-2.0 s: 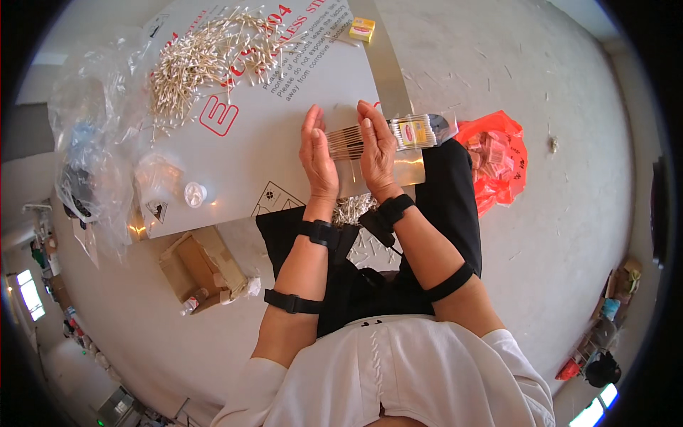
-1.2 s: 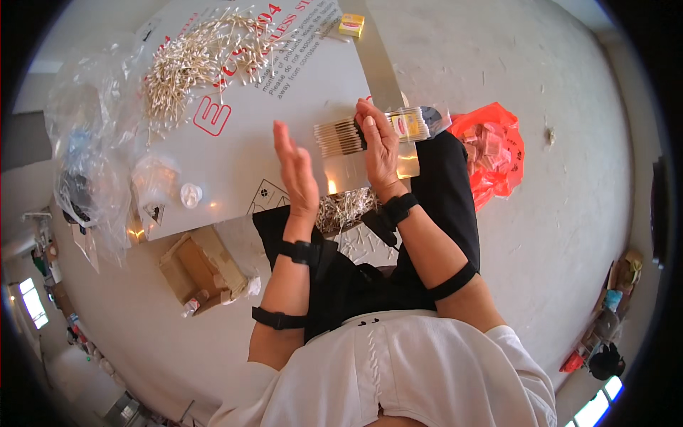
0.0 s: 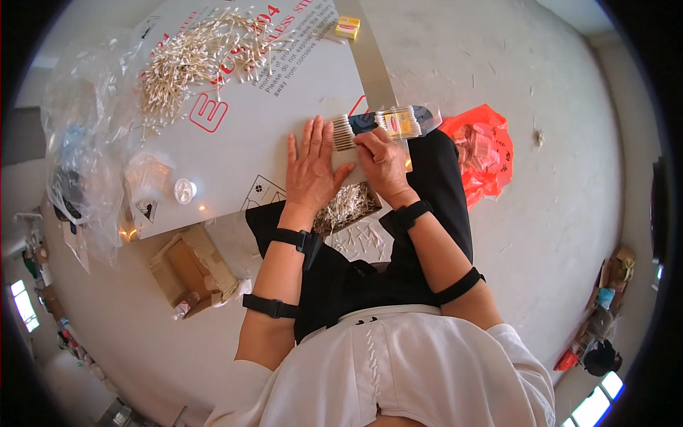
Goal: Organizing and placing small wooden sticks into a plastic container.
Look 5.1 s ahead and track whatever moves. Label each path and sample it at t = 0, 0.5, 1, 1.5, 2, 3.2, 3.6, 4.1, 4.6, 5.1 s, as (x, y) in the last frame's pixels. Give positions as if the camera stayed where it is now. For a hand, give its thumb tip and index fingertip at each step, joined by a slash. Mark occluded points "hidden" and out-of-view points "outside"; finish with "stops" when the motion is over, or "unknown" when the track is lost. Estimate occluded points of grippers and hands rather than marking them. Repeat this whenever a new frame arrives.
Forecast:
right hand: (359, 145)/(357, 142) (356, 146)/(356, 145) (356, 140)/(355, 135) (353, 137)/(353, 131) (352, 136)/(352, 128) (353, 145)/(347, 122) (387, 137)/(400, 100) (360, 127)/(360, 126) (359, 130)/(361, 131) (359, 133)/(363, 131)

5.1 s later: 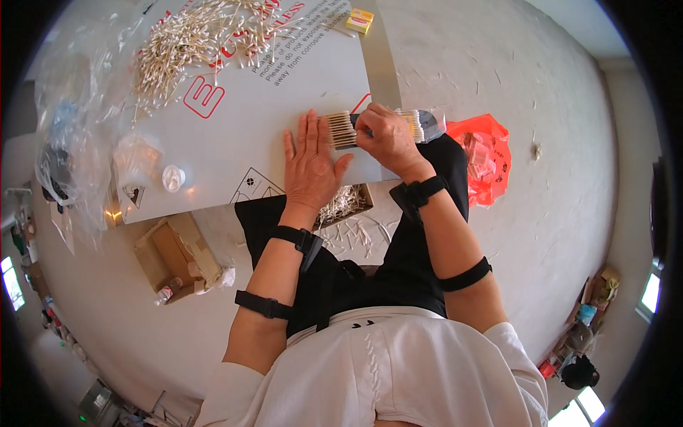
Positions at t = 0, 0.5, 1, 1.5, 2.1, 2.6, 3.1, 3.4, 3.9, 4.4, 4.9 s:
single wooden cotton swab: hidden hidden hidden hidden (314, 68) (334, 96) (342, 87) (308, 65) (306, 58) stops
right hand: (360, 132)/(365, 130) (348, 142)/(351, 140) (348, 156)/(349, 150) (344, 160)/(349, 157) (343, 160)/(348, 158) (340, 156)/(348, 155) (341, 159)/(348, 158) (340, 157)/(346, 156) (354, 142)/(357, 101) (355, 143)/(350, 120) (357, 141)/(356, 137)

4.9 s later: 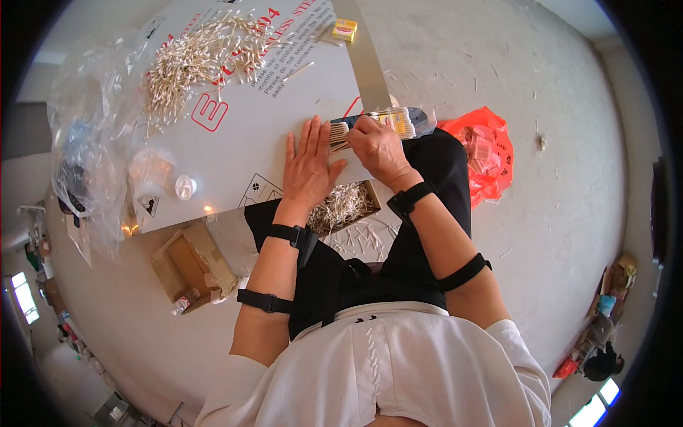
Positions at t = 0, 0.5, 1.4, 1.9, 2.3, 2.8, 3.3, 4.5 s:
bunch of wooden cotton swabs: (338, 136) (339, 135) (339, 136) (340, 136) (339, 134) (341, 136) (367, 129) (369, 128)
right hand: (354, 144)/(352, 139) (353, 132)/(354, 134) (355, 145)/(359, 146) (359, 132)/(358, 136) (355, 137)/(351, 123) (382, 134)/(393, 93) (375, 147)/(386, 104) (403, 107)/(394, 105)

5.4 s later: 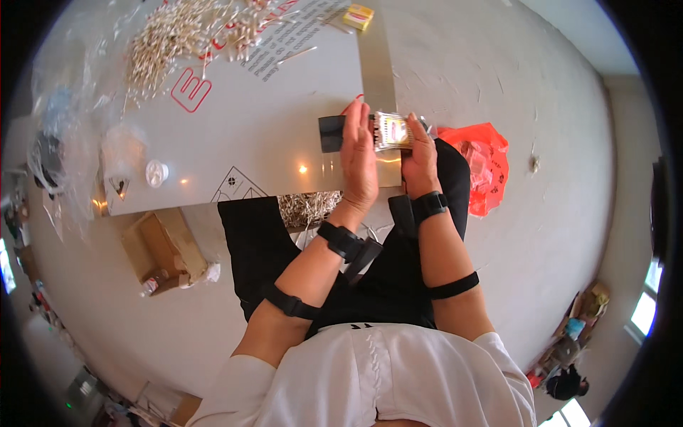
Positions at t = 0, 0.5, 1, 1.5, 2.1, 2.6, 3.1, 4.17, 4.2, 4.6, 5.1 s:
bunch of wooden cotton swabs: hidden hidden hidden (232, 33) (295, 98) (311, 111) (298, 117) (297, 123) (302, 123) (303, 121) (316, 128)
left hand: (362, 126)/(357, 99) (380, 122)/(363, 93) (270, 84)/(254, 74) (242, 45)/(226, 44) (277, 116)/(277, 109) (296, 126)/(307, 78) (272, 120)/(279, 92) (258, 106)/(253, 104) (261, 113)/(257, 112) (281, 146)/(290, 127) (323, 149)/(306, 109)
right hand: (411, 114)/(401, 114) (418, 118)/(414, 123) (392, 129)/(396, 111) (327, 156)/(322, 148) (320, 155)/(330, 118) (324, 141)/(328, 88) (316, 138)/(315, 85) (321, 128)/(327, 114) (323, 128)/(329, 115) (318, 126)/(325, 114) (327, 122)/(322, 108)

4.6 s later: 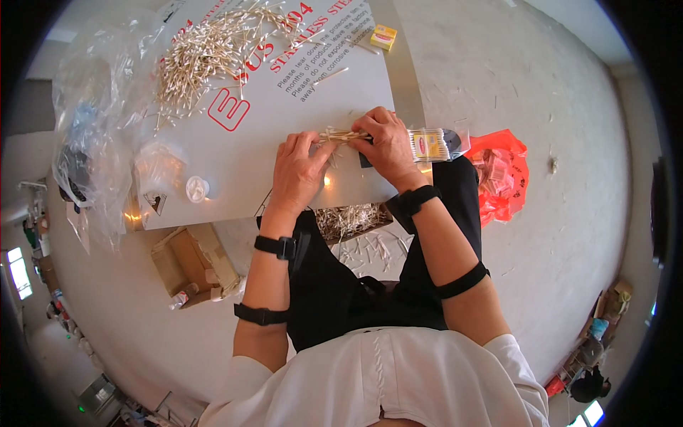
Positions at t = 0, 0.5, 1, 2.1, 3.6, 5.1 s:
bunch of wooden cotton swabs: (339, 139) (351, 145) (357, 146) (346, 143) (348, 148) (339, 146)
left hand: (319, 163)/(328, 145) (358, 164)/(341, 127) (364, 177)/(347, 134) (339, 155)/(335, 145) (356, 169)/(331, 126) (310, 124)/(306, 103)
right hand: (353, 143)/(359, 132) (361, 140)/(356, 127) (387, 135)/(383, 119) (385, 123)/(375, 112) (364, 115)/(359, 97) (372, 111)/(365, 96)

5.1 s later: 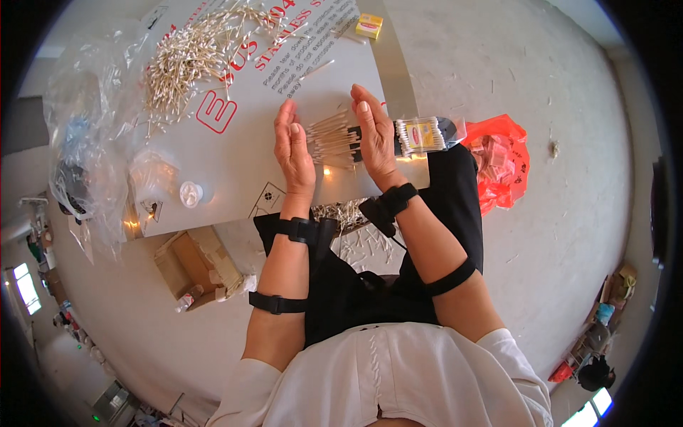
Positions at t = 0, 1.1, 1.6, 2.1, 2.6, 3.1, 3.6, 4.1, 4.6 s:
bunch of wooden cotton swabs: (329, 141) (336, 144) (343, 152) (331, 145) (336, 144) stops
left hand: (297, 120)/(292, 99) (311, 106)/(310, 104) (339, 159)/(331, 133) (344, 160)/(308, 125) (304, 121)/(295, 100) (315, 151)/(307, 149) (324, 161)/(321, 161) (326, 192)/(324, 189) (310, 161)/(313, 148)
right hand: (361, 103)/(354, 88) (361, 117)/(356, 110) (373, 123)/(363, 115) (370, 135)/(363, 116) (356, 117)/(351, 97) (373, 134)/(375, 125) (353, 170)/(357, 166) (355, 166)/(358, 161) (349, 175)/(350, 169)

